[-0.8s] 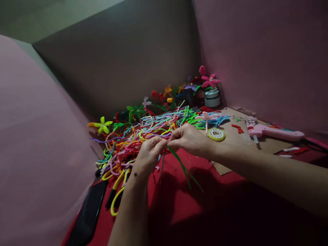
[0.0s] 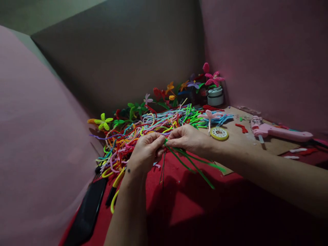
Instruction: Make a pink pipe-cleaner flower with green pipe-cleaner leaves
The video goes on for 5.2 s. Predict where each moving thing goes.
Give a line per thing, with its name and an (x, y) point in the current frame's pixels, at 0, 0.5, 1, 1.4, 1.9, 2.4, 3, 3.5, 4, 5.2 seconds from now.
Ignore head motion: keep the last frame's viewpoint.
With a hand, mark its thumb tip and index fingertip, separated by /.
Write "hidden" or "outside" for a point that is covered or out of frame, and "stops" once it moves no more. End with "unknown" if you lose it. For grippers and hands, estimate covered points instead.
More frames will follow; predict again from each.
green pipe-cleaner leaf with thin wire: (184, 154) (183, 158) (175, 147) (172, 149) (172, 147) (172, 147) (170, 148) (185, 156) (181, 152) (175, 143)
left hand: (167, 136)/(164, 143) (164, 135)/(162, 140) (164, 134)/(162, 143) (158, 135)/(155, 141) (157, 136)/(152, 142) (156, 135)/(152, 143) (156, 134)/(153, 140) (171, 137)/(167, 147) (167, 134)/(164, 140) unknown
right hand: (167, 143)/(173, 148) (169, 149)/(171, 152) (172, 152)/(175, 156) (175, 157)/(175, 160) (176, 153)/(175, 152) (173, 150)/(173, 153) (171, 155)/(176, 162) (170, 146)/(171, 152) (169, 145)/(168, 151) (168, 141)/(170, 147)

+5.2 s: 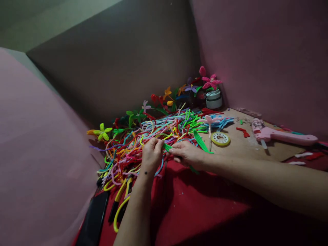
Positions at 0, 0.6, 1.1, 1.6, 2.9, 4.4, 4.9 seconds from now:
green pipe-cleaner leaf with thin wire: (176, 153) (176, 154) (178, 156) (179, 158) (178, 161) (175, 155) (169, 152)
right hand: (169, 151)/(171, 158) (169, 152)/(170, 158) (169, 152)/(171, 158) (170, 154)/(169, 159) (170, 158)/(171, 164) stops

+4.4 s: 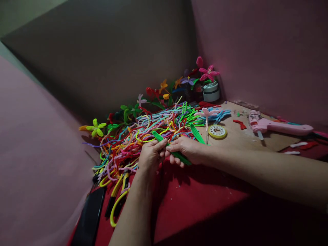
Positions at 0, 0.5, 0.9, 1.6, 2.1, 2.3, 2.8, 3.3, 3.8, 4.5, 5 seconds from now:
green pipe-cleaner leaf with thin wire: (171, 149) (164, 146) (165, 147) (165, 147) (164, 148) (174, 153) (176, 154) stops
left hand: (168, 140)/(165, 147) (161, 136)/(157, 145) (157, 136)/(153, 142) (156, 137)/(153, 143) (159, 139)/(157, 141) (166, 141)/(163, 146) (164, 138)/(161, 145) (166, 139)/(162, 148) (163, 137)/(160, 147) (168, 141)/(164, 145) (168, 141)/(164, 148)

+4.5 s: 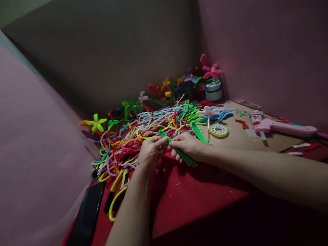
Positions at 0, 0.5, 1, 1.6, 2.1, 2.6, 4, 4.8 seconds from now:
green pipe-cleaner leaf with thin wire: (177, 150) (177, 151) (177, 151) (174, 151) (175, 150) (173, 149) (169, 148) (167, 147)
left hand: (169, 137)/(165, 142) (170, 138)/(165, 145) (170, 137)/(167, 144) (169, 136)/(166, 143) (169, 136)/(163, 143) (167, 136)/(162, 142) (163, 135)/(157, 140) (159, 134)/(154, 140)
right hand: (170, 145)/(169, 150) (169, 145)/(169, 150) (170, 146)/(170, 152) (170, 151)/(168, 152) (170, 149)/(168, 151) (168, 150)/(168, 154) stops

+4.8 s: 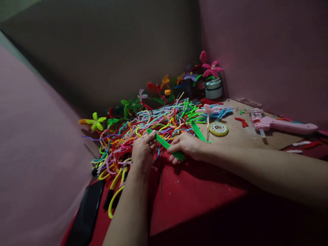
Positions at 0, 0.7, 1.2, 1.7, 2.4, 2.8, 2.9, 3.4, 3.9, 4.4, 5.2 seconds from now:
green pipe-cleaner leaf with thin wire: (166, 145) (167, 144) (166, 140) (162, 138) (168, 143) (172, 149) (173, 149) (174, 148) (165, 137) (166, 140) (168, 132)
left hand: (157, 132)/(152, 138) (162, 133)/(157, 141) (170, 137)/(164, 145) (164, 134)/(159, 142) (171, 146)/(173, 143) (172, 150)/(175, 151) (173, 150)/(175, 152) (175, 148)/(176, 153) (163, 140)/(166, 142) (166, 142)/(169, 145) (166, 136)/(168, 136)
right hand: (168, 151)/(169, 153) (168, 151)/(169, 153) (168, 146)/(169, 148) (169, 147)/(168, 150) (173, 149)/(173, 152) (176, 154)/(178, 155) (177, 154)/(179, 154) (179, 153)/(181, 153) (169, 130)/(169, 132) (168, 138)/(170, 138) (170, 137)/(173, 140)

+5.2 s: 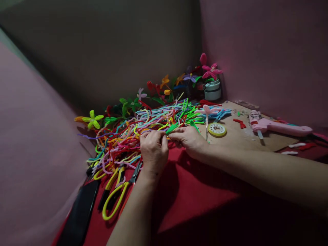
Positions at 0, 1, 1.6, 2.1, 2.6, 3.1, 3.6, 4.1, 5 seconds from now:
green pipe-cleaner leaf with thin wire: (168, 132) (166, 136) (170, 139) (170, 142) (170, 143) (163, 140) (154, 129) (154, 131) (161, 132)
left hand: (165, 135)/(168, 136) (165, 141)/(167, 144) (168, 140)/(170, 143) (168, 140)/(169, 145) (167, 142)/(169, 145) (168, 140)/(170, 139) (168, 133)/(167, 140) (164, 132)/(163, 134) (169, 134)/(168, 137)
right hand: (169, 137)/(172, 139) (168, 141)/(168, 142) (173, 136)/(173, 138) (172, 141)/(172, 144) (171, 144)/(174, 147) (171, 144)/(173, 147) (167, 140)/(172, 145) (165, 139)/(167, 144) (168, 140)/(172, 143)

